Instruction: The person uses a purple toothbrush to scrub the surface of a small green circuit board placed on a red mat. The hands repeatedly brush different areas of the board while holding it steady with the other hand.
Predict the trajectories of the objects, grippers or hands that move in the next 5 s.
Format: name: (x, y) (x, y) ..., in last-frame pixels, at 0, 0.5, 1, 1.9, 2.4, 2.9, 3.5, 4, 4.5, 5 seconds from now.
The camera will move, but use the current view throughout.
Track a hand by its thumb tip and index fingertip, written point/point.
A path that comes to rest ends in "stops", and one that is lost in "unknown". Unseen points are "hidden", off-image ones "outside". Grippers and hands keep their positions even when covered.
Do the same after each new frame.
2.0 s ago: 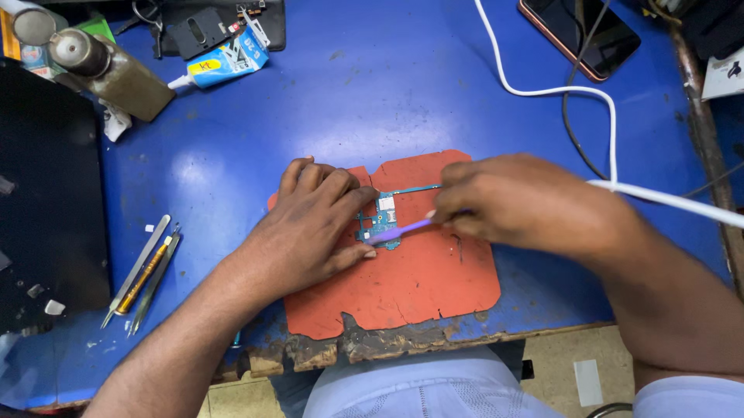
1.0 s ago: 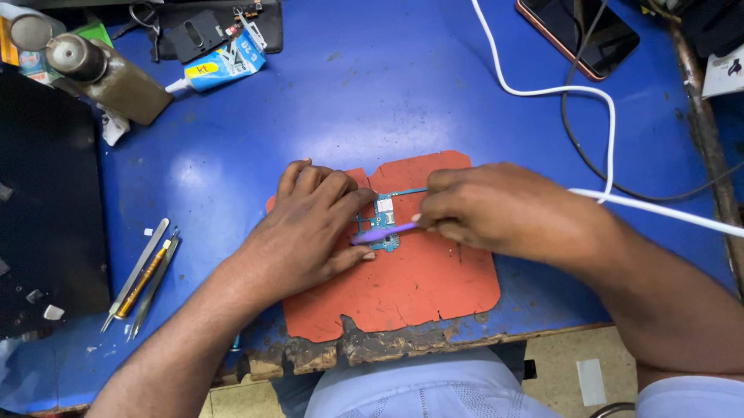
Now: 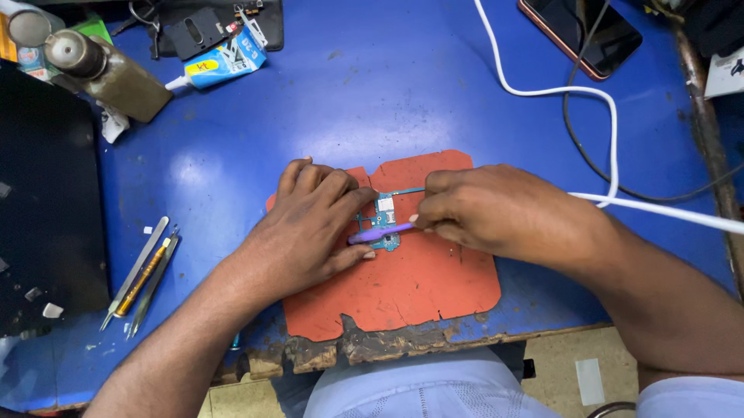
purple toothbrush: (387, 231) (410, 223) (387, 229) (408, 223) (388, 233) (398, 229) (385, 233) (408, 226) (380, 231) (403, 228)

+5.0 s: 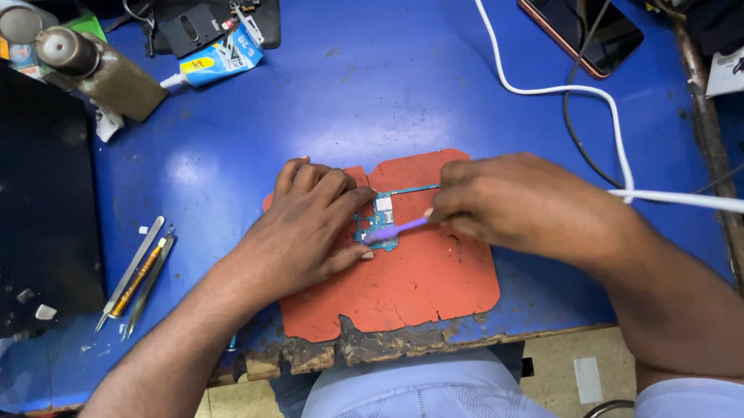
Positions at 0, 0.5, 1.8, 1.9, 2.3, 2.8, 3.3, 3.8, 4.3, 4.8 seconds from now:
purple toothbrush: (401, 229) (374, 234) (388, 229) (382, 236) (398, 232) (393, 228) (395, 232) (399, 228) (399, 231) (396, 226)
right hand: (446, 233)/(426, 225) (432, 237)/(408, 227) (439, 232)/(414, 221) (441, 239)/(419, 230) (451, 237)/(427, 228) (447, 230)/(422, 219) (448, 235)/(424, 226) (448, 230)/(426, 220) (450, 233)/(427, 223) (448, 227)/(429, 216)

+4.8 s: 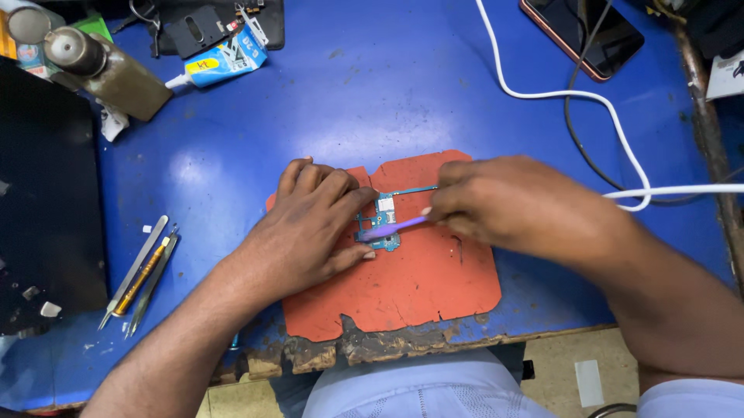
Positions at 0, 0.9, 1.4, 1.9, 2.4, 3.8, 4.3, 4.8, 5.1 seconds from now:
purple toothbrush: (398, 226) (405, 211) (384, 217) (408, 209) (385, 221) (383, 235) (410, 227) (385, 235) (394, 235)

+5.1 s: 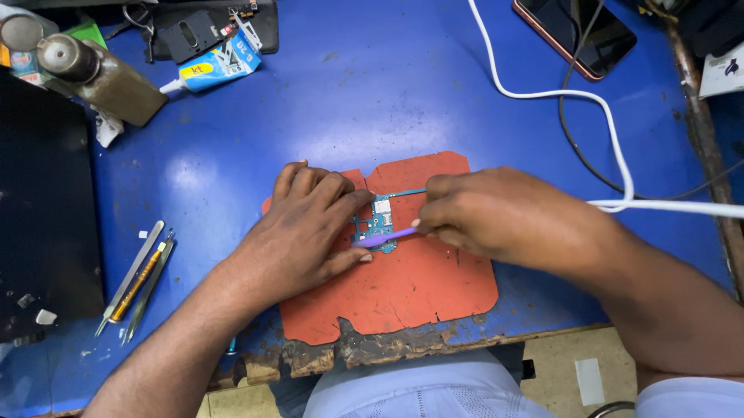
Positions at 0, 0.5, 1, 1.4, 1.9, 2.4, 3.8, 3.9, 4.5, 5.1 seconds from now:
purple toothbrush: (389, 237) (391, 234) (398, 229) (380, 232) (391, 225) (387, 226) (376, 226) (380, 226) (379, 226) (401, 218)
right hand: (440, 240)/(422, 227) (445, 235)/(421, 226) (442, 232)/(419, 222) (433, 233)/(405, 223) (443, 231)/(423, 222) (438, 227)/(419, 218) (437, 229)/(412, 221) (438, 229)/(413, 220) (439, 230)/(414, 219) (442, 225)/(429, 213)

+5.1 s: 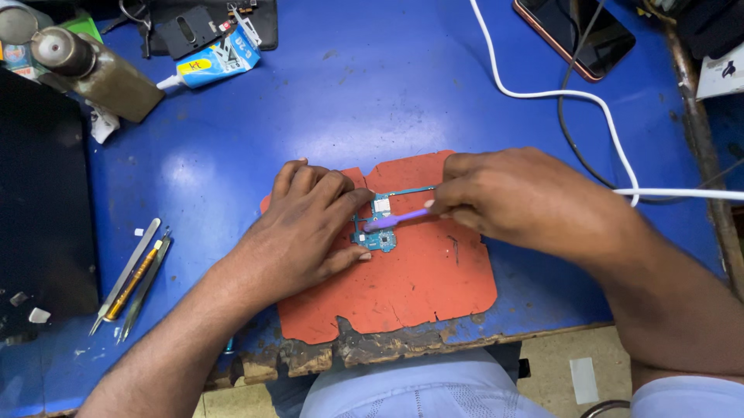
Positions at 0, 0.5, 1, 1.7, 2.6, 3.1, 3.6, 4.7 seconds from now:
purple toothbrush: (401, 218) (381, 225) (402, 225) (397, 224) (381, 227) (386, 225) (387, 225) (404, 222)
right hand: (442, 225)/(429, 213) (444, 226)/(419, 217) (445, 230)/(423, 218) (440, 231)/(423, 220) (430, 229)/(405, 217) (440, 226)/(420, 217) stops

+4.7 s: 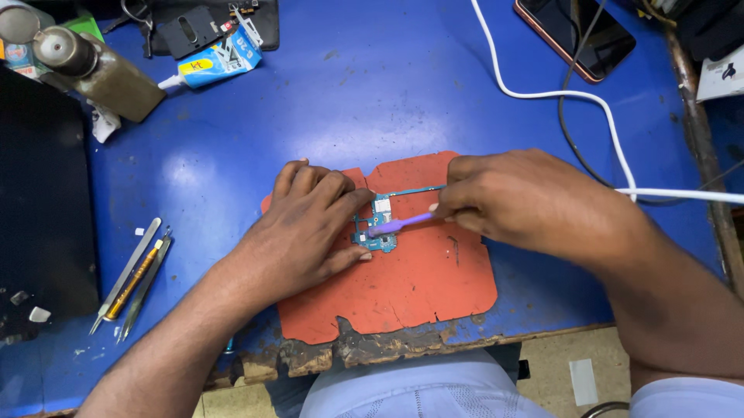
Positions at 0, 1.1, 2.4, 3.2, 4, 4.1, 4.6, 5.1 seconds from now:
purple toothbrush: (405, 223) (399, 225) (388, 231) (405, 227) (386, 232) (382, 235) (410, 230) (392, 234)
right hand: (443, 226)/(422, 213) (441, 233)/(427, 221) (439, 235)/(411, 223) (442, 233)/(428, 221) (434, 234)/(406, 224) (441, 239)/(413, 227) (449, 231)/(425, 221) (446, 234)/(425, 224)

